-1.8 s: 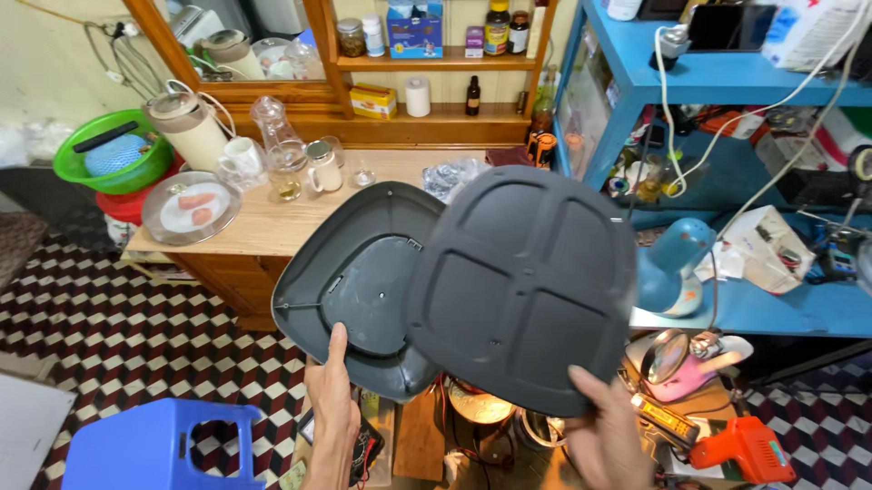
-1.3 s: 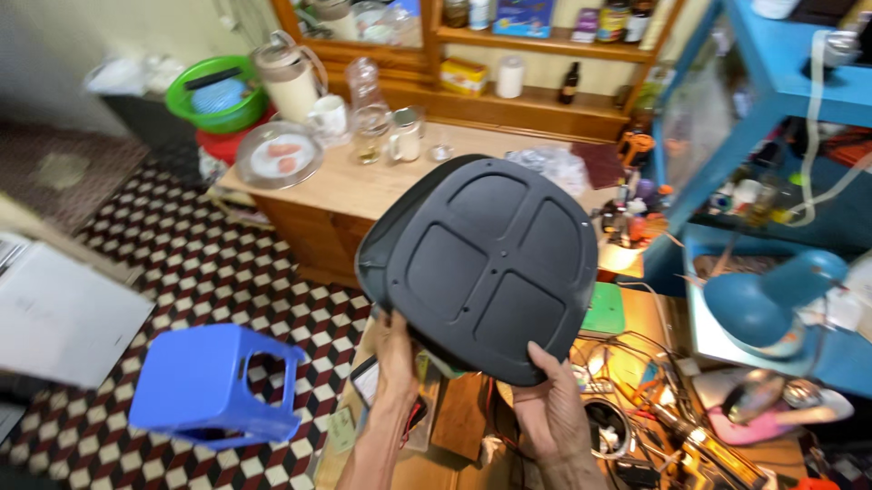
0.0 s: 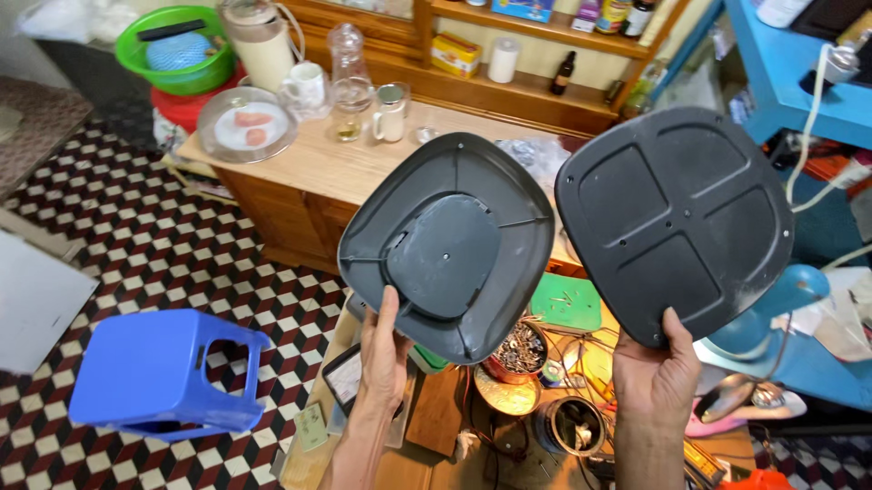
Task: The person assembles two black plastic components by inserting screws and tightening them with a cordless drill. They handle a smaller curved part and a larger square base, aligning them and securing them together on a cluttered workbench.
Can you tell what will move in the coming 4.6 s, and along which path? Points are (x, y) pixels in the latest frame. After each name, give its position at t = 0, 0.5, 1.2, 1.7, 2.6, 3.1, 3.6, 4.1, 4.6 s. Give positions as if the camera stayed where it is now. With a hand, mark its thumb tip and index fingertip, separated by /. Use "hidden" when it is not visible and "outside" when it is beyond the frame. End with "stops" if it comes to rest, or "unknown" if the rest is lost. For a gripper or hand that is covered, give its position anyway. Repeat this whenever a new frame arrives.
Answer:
black square plastic base plate: (674, 225) (659, 252) (471, 246) (458, 254) (457, 240) (461, 234) (463, 230) (459, 225) (457, 232)
dark grey curved plastic housing: (447, 249) (451, 246) (360, 267) (360, 278) (361, 299) hidden hidden hidden hidden
left hand: (389, 295)/(398, 281) (394, 294)/(401, 280) (391, 302)/(396, 286) (392, 303)/(409, 296) (381, 303)/(406, 286) (363, 263)/(349, 232) (384, 273)/(361, 234) (380, 267)/(368, 232) (377, 277)/(364, 243)
right hand: (670, 313)/(678, 291) (662, 330)/(673, 309) (517, 328)/(513, 303) (499, 333)/(502, 309) (495, 304)/(498, 294) (506, 301)/(503, 296) (509, 297)/(503, 288) (508, 291)/(499, 283) (505, 295)/(494, 291)

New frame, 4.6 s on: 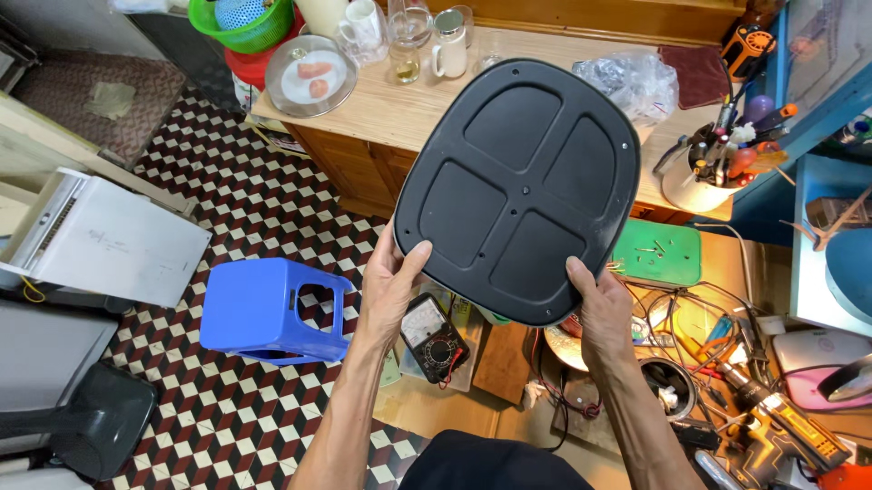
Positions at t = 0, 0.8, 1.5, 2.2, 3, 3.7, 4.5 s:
black square plastic base plate: (518, 192) (508, 248) (534, 269) (578, 275) (591, 299) (580, 302) (569, 292)
left hand: (427, 247)/(414, 208) (509, 142)/(514, 131) (565, 167)/(558, 159) (578, 197)/(563, 186) (686, 246)/(657, 223) (697, 271)/(659, 220) (683, 268)/(656, 220)
right hand: (575, 263)/(563, 257) (566, 321)/(553, 306) (637, 297)/(655, 285) (677, 268)/(659, 252) (681, 273)/(664, 256) (679, 274)/(666, 264) outside/(639, 487)

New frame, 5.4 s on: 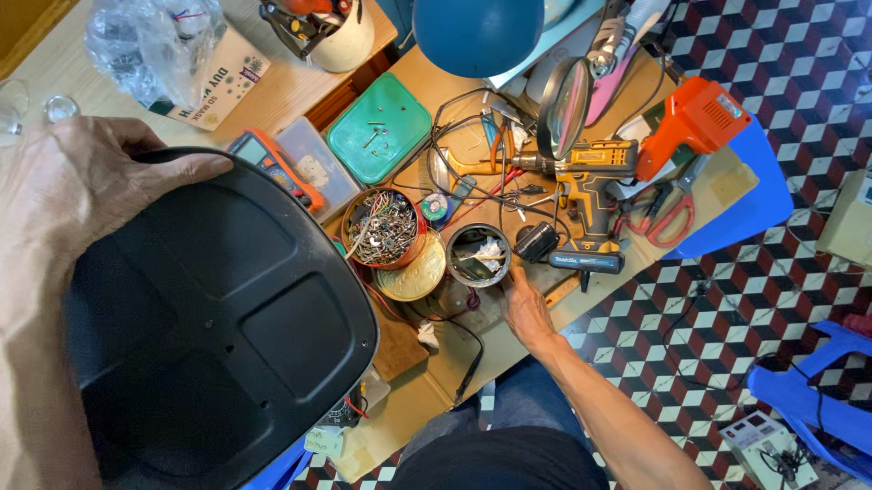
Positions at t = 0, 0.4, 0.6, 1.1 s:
black square plastic base plate: (204, 320) (188, 320) (181, 314) (164, 309)
left hand: (224, 170)/(154, 163) (191, 165)/(117, 157) (172, 157)/(100, 147) (185, 148)/(127, 120)
right hand: (511, 299)/(503, 270) (515, 307)/(507, 297) (510, 310)/(513, 306) (391, 235)/(395, 233)

